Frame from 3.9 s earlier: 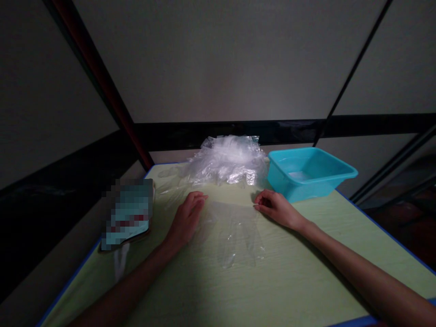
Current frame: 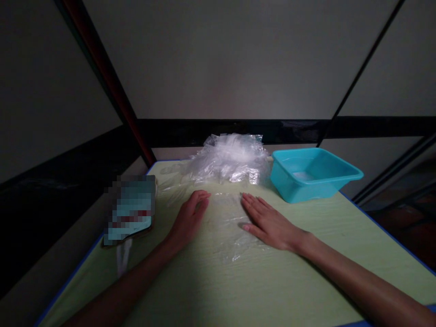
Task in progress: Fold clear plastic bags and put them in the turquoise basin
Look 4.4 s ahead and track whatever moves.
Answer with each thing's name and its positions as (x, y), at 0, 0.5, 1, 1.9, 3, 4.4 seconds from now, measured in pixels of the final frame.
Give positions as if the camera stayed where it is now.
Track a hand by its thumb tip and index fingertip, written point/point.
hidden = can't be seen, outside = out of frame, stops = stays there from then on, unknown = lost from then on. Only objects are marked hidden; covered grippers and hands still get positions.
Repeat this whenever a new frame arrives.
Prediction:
left hand: (208, 198)/(209, 196) (264, 236)/(250, 202) (260, 233)/(242, 201) (228, 224)/(214, 198) (246, 230)/(230, 199) (239, 260)/(237, 222)

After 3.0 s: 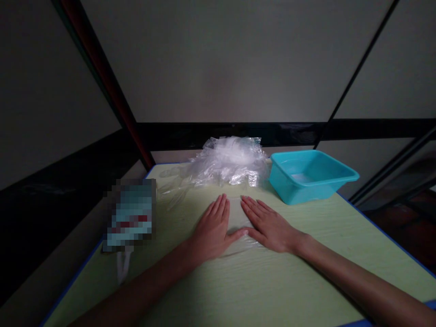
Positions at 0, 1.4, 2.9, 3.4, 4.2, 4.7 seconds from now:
left hand: (247, 232)/(230, 202) (240, 263)/(237, 225) (206, 298)/(228, 255) (205, 289)/(224, 259) (250, 280)/(251, 230) (245, 298)/(247, 240)

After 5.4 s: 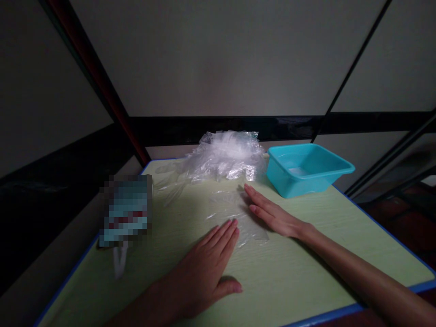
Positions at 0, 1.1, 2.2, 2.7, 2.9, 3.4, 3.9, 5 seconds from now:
right hand: (249, 209)/(244, 189) (245, 222)/(240, 198) (245, 221)/(240, 197) (248, 217)/(241, 195) (263, 193)/(251, 185) (255, 198)/(245, 198) (259, 197)/(249, 196) (268, 242)/(277, 245)

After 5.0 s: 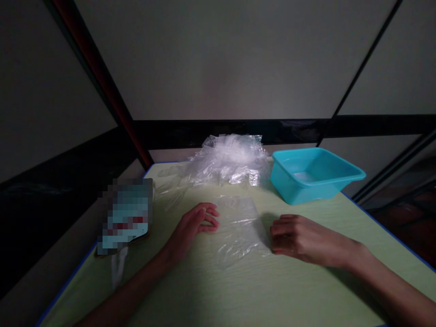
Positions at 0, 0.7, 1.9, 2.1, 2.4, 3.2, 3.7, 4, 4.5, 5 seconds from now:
left hand: (209, 208)/(217, 209) (208, 207)/(217, 210) (210, 208)/(217, 210) (210, 208)/(217, 210) (210, 208)/(217, 210) (209, 208)/(216, 210) (202, 207)/(207, 208) (204, 209)/(208, 211) stops
right hand: (274, 253)/(284, 256) (273, 249)/(285, 256) (274, 246)/(278, 252) (276, 247)/(271, 253) (276, 246)/(269, 253) (268, 240)/(262, 238) (269, 236)/(264, 235) (269, 234)/(263, 235) (267, 233)/(259, 230) (268, 234)/(260, 231)

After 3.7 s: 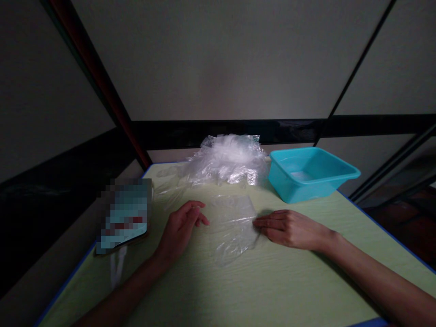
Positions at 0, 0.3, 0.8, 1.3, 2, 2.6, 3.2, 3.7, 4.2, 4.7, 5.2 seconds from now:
clear plastic bag: (234, 227) (231, 225) (231, 223) (231, 225) (232, 225) (230, 209) stops
left hand: (200, 207)/(206, 208) (203, 209)/(207, 211) (202, 209)/(206, 211) (200, 207)/(204, 212) (202, 208)/(206, 213) (200, 207)/(202, 209) (203, 216)/(201, 207) (204, 224)/(203, 206) (205, 220)/(203, 203) (207, 222)/(203, 203) (203, 217)/(202, 200)
right hand: (266, 235)/(262, 234) (267, 232)/(260, 233) (265, 231)/(257, 228) (266, 232)/(258, 230) (265, 232)/(257, 230) (249, 200)/(256, 205) (250, 200)/(253, 201) (254, 200)/(254, 202) (254, 201)/(252, 196) stops

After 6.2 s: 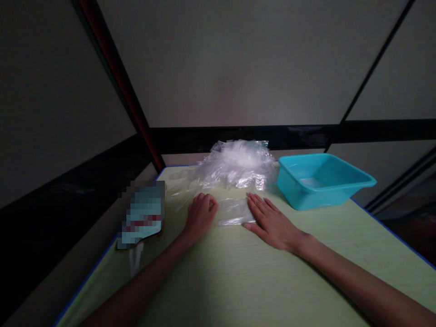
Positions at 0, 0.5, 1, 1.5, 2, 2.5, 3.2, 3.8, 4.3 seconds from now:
left hand: (214, 205)/(215, 207) (216, 203)/(216, 206) (213, 201)/(215, 204) (221, 201)/(224, 197) (251, 227)/(242, 204) (222, 205)/(224, 194) (212, 201)/(217, 192) (234, 239)/(229, 213) (209, 214)/(212, 215)

